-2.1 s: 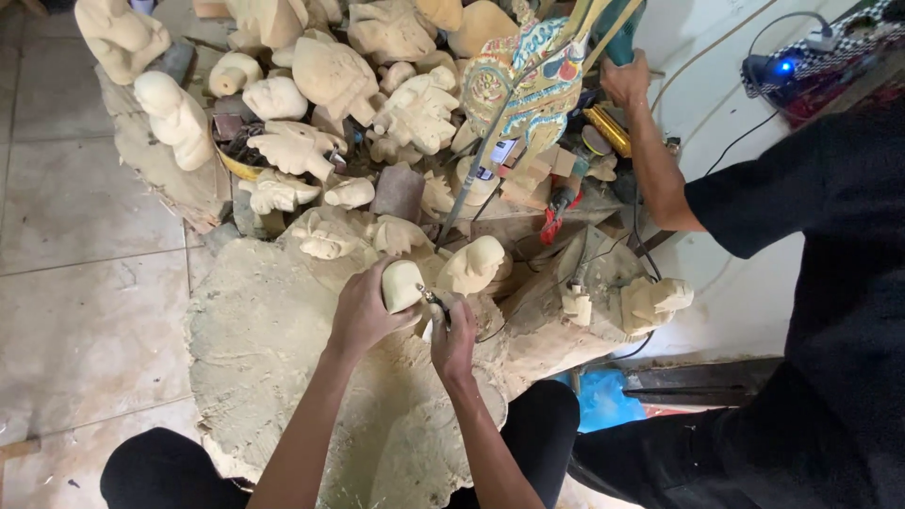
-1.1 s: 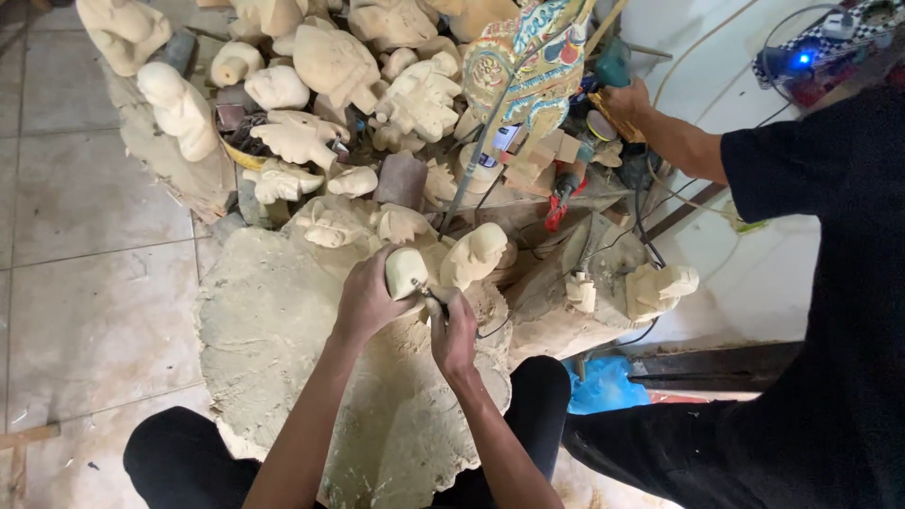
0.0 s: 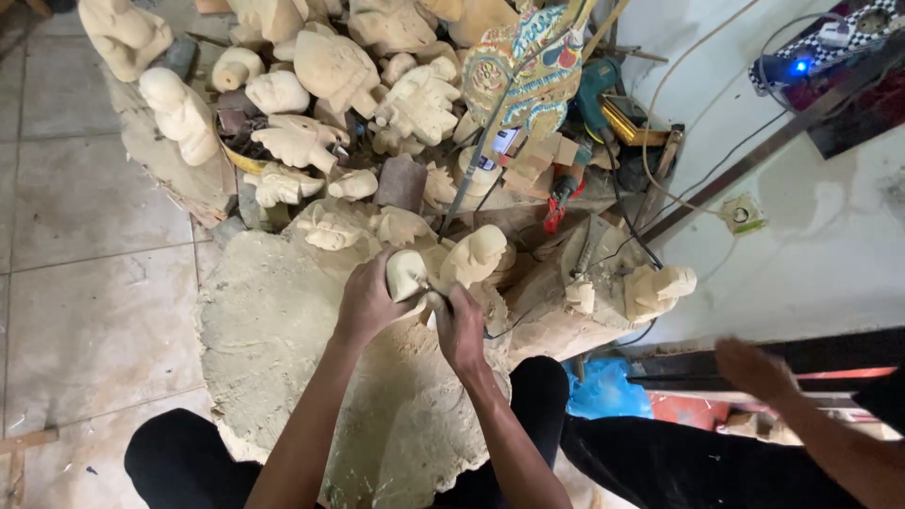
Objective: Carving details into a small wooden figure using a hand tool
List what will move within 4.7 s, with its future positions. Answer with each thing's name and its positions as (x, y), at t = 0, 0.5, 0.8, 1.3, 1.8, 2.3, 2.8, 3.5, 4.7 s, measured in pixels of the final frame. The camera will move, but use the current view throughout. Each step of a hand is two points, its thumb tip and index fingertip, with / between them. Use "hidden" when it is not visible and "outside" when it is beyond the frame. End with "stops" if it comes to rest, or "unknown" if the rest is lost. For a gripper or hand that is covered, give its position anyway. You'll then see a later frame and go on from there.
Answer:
black rotary carving tool: (443, 297) (453, 282) (453, 266) (460, 279) (458, 276) (456, 278) (456, 290) (458, 293) (454, 298)
right hand: (428, 293)/(428, 301) (432, 276)/(445, 279) (434, 260)/(435, 260) (443, 272)/(437, 275) (436, 267)/(442, 277) (434, 274)/(440, 279) (432, 284)/(437, 284) (441, 288)/(441, 282) (437, 291)/(440, 291)

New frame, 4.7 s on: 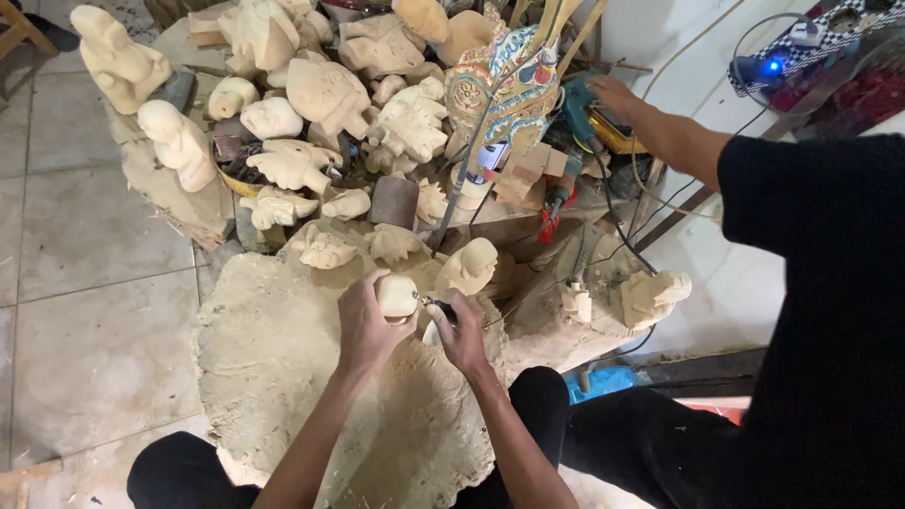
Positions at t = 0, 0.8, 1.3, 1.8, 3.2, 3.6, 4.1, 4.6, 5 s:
left hand: (417, 318)/(387, 269) (411, 317)/(389, 265) (414, 313)/(386, 264) (415, 317)/(397, 260) (418, 312)/(390, 263) (421, 308)/(389, 260) (423, 310)/(400, 255) stops
right hand: (427, 303)/(430, 303) (420, 308)/(427, 309) (417, 310)/(426, 311) (423, 301)/(428, 302) (408, 309)/(415, 302) (416, 305)/(424, 302) (429, 295)/(433, 295) (427, 299)/(428, 295) (417, 310)/(420, 305)

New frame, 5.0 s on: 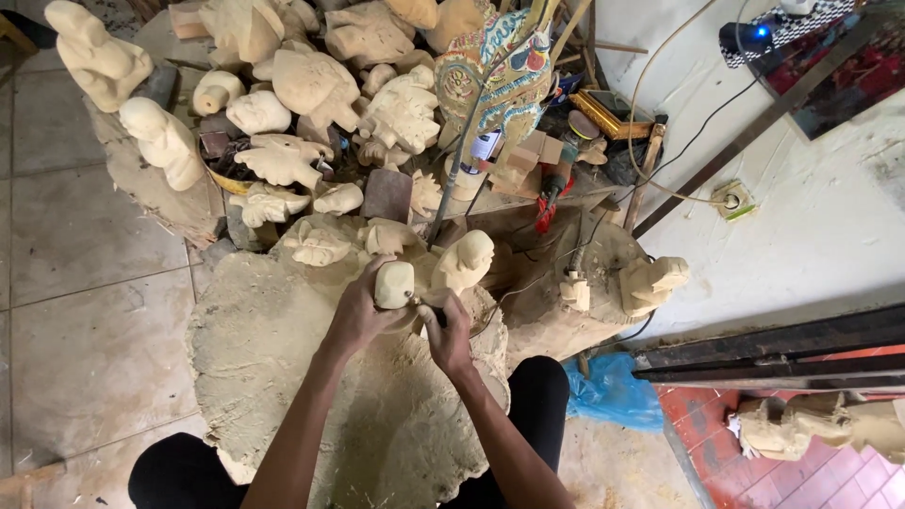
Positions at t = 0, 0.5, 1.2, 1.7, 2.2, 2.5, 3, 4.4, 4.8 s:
pale wooden figure with rounded head: (394, 290) (395, 290) (394, 290) (395, 290) (397, 292) (402, 308) stops
right hand: (413, 307)/(416, 301) (424, 302)/(426, 298) (419, 302)/(420, 296) (423, 305)/(426, 297) (421, 309)/(424, 300) (429, 301)/(434, 293) stops

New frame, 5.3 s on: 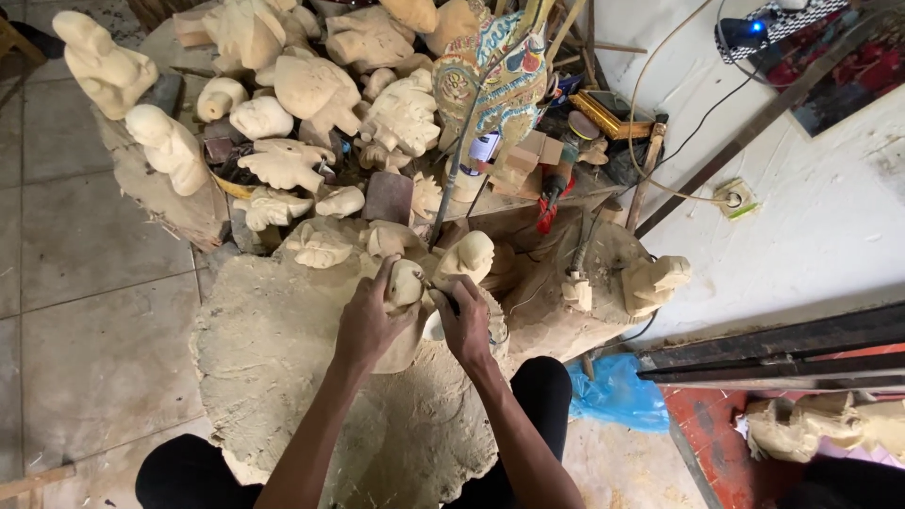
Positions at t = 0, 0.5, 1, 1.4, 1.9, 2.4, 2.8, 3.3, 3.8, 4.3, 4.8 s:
black rotary carving tool: (447, 298) (444, 302) (449, 292) (446, 289) (442, 294) (442, 296) (436, 309) (436, 315) (436, 314) (435, 304) (429, 313)
left hand: (417, 308)/(396, 259) (417, 310)/(396, 256) (422, 307)/(399, 256) (423, 306)/(401, 256) (422, 309)/(398, 256) (428, 321)/(392, 256) (419, 323)/(388, 257) (417, 325)/(388, 256) (409, 327)/(387, 252) (404, 331)/(389, 254) (403, 317)/(384, 252)
right hand: (431, 290)/(434, 286) (422, 295)/(427, 290) (424, 288)/(428, 283) (424, 287)/(429, 286) (419, 291)/(424, 291) (421, 295)/(423, 292) (414, 308)/(415, 300) (417, 310)/(417, 304) (418, 308)/(420, 301) (423, 301)/(423, 294) (410, 314)/(410, 304)

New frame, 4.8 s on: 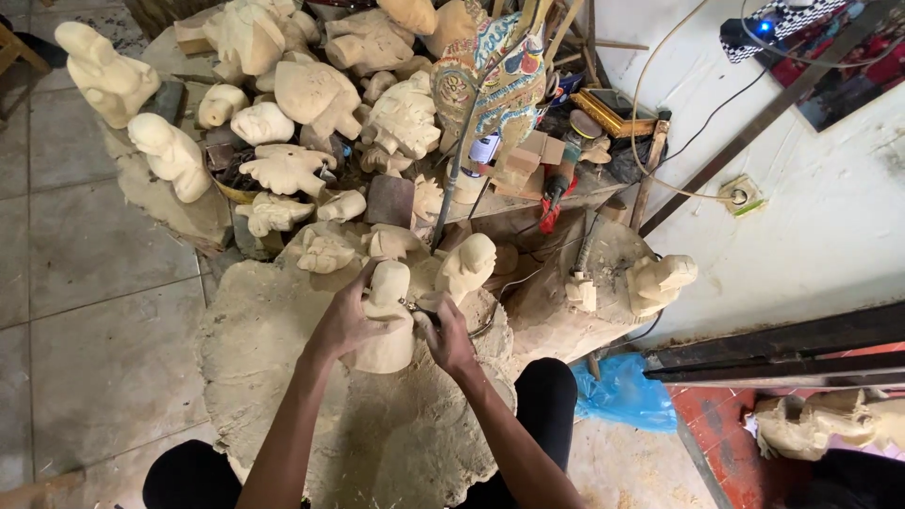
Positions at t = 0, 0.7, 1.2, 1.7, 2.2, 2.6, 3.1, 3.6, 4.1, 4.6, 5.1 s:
black rotary carving tool: (431, 317) (436, 302) (437, 298) (432, 310) (435, 310) (434, 316) (437, 315) (436, 307) (438, 305) (439, 310) (438, 314)
left hand: (405, 321)/(385, 256) (401, 326)/(386, 255) (402, 330)/(385, 259) (402, 332)/(386, 259) (403, 332)/(384, 257) (404, 331)/(383, 258) (406, 335)/(378, 256) (420, 330)/(384, 261) stops
right hand: (413, 318)/(412, 308) (419, 293)/(421, 289) (416, 291)/(420, 289) (409, 302)/(411, 302) (414, 299)/(421, 309) (417, 305)/(418, 305) (423, 310)/(427, 303) (424, 301)/(425, 297) (426, 298)/(427, 293) (420, 302)/(422, 298) (422, 308)/(423, 302)

